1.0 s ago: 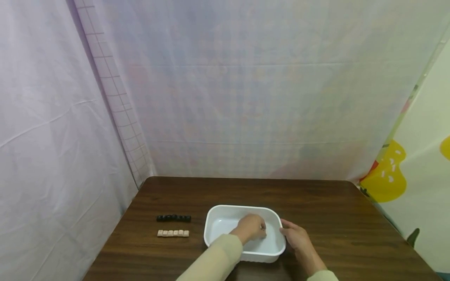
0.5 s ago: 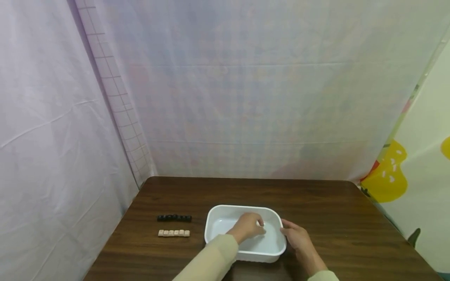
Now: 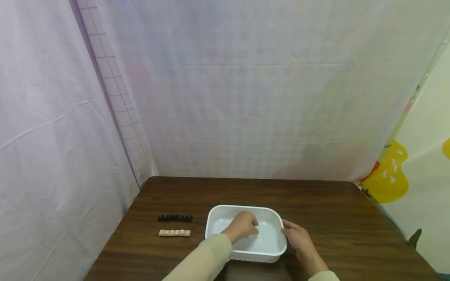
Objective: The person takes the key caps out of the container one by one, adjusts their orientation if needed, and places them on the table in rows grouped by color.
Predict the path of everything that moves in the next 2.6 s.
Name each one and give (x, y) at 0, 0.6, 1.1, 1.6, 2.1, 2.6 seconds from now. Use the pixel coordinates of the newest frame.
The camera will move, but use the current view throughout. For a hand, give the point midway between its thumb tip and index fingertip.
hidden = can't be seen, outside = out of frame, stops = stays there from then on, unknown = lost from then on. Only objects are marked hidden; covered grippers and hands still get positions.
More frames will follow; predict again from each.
pale pink key cap: (256, 227) (243, 219) (227, 219) (205, 217) (178, 218) (158, 225)
left hand: (263, 226) (251, 219) (235, 219) (214, 216) (187, 218) (167, 223)

